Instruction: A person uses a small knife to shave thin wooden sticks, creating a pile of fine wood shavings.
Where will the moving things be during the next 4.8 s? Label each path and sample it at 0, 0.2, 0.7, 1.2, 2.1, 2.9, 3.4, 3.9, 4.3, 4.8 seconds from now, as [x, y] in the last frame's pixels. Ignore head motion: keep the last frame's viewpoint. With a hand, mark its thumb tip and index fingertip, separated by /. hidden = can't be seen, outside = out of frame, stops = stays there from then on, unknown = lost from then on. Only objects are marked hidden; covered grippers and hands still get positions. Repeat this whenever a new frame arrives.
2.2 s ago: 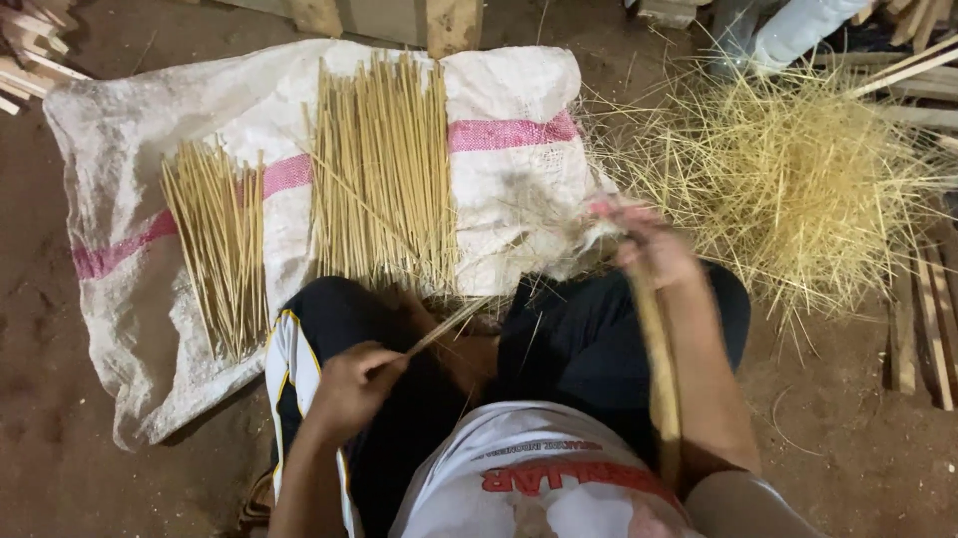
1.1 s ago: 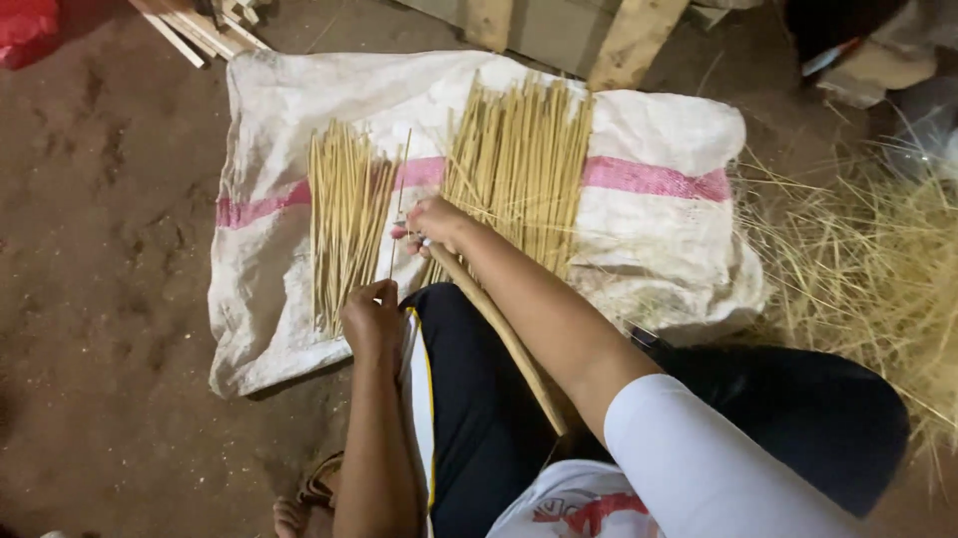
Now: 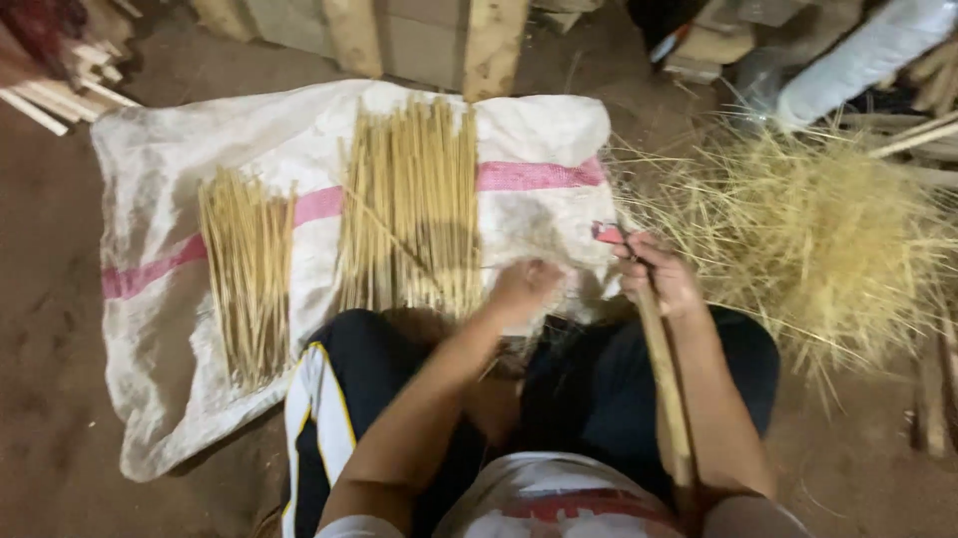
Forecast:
small knife with long wooden handle: [659, 351] [658, 362] [597, 318] [591, 315] [795, 375] [673, 417] [705, 439] [673, 456] [726, 440] [738, 420]
thin wooden stick: [392, 239] [392, 239] [392, 239] [392, 239] [392, 239] [391, 197] [623, 333] [614, 326] [606, 325] [625, 337]
left hand: [563, 277]/[548, 272] [669, 328]/[654, 329] [633, 271]/[609, 279] [611, 311]/[605, 316] [755, 221]/[770, 144] [411, 246]/[402, 258] [547, 373]/[555, 363] [547, 372]/[546, 361] [544, 373]/[546, 370] [547, 379]/[551, 372]
right hand: [636, 241]/[634, 239] [634, 229]/[632, 235] [661, 278]/[629, 281] [638, 257]/[645, 254] [855, 279]/[806, 257] [637, 314]/[643, 341] [670, 309]/[683, 316] [608, 329]/[615, 329] [688, 293]/[680, 278] [708, 269]/[705, 264]

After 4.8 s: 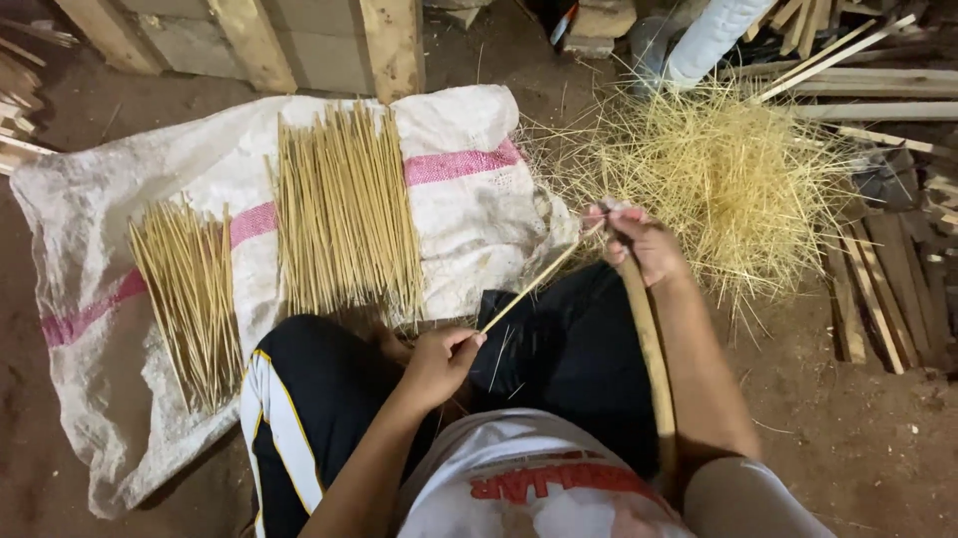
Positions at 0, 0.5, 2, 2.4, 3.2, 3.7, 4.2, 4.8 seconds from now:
small knife with long wooden handle: [650, 344] [635, 354] [595, 388] [656, 354] [631, 374] [655, 356] [625, 363] [675, 357]
left hand: [475, 339]/[481, 334] [471, 342]/[481, 334] [480, 332]/[475, 326] [482, 343]/[476, 335] [475, 336]/[473, 335] [472, 329]/[468, 330] [465, 324]/[464, 323] [464, 283]/[473, 271]
right hand: [603, 215]/[599, 210] [575, 238]/[579, 236] [539, 280]/[534, 274] [595, 229]/[595, 228] [572, 255]/[577, 250] [583, 232]/[592, 230] [558, 254]/[562, 248] [642, 217]/[639, 217]

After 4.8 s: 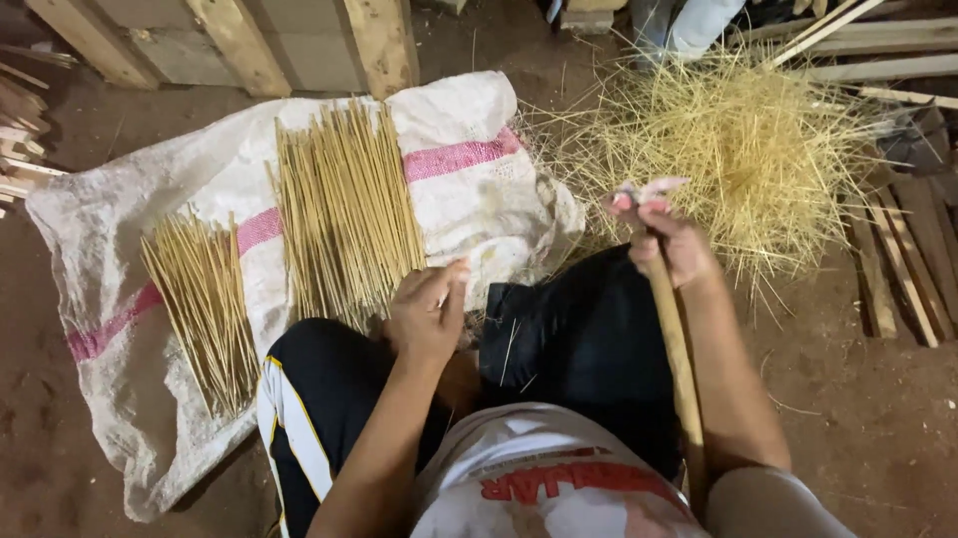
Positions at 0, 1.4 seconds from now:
small knife with long wooden handle: [677, 341] [623, 360]
left hand: [456, 279]/[464, 266] [480, 318]/[481, 312]
right hand: [636, 199]/[633, 199] [556, 249]/[560, 247]

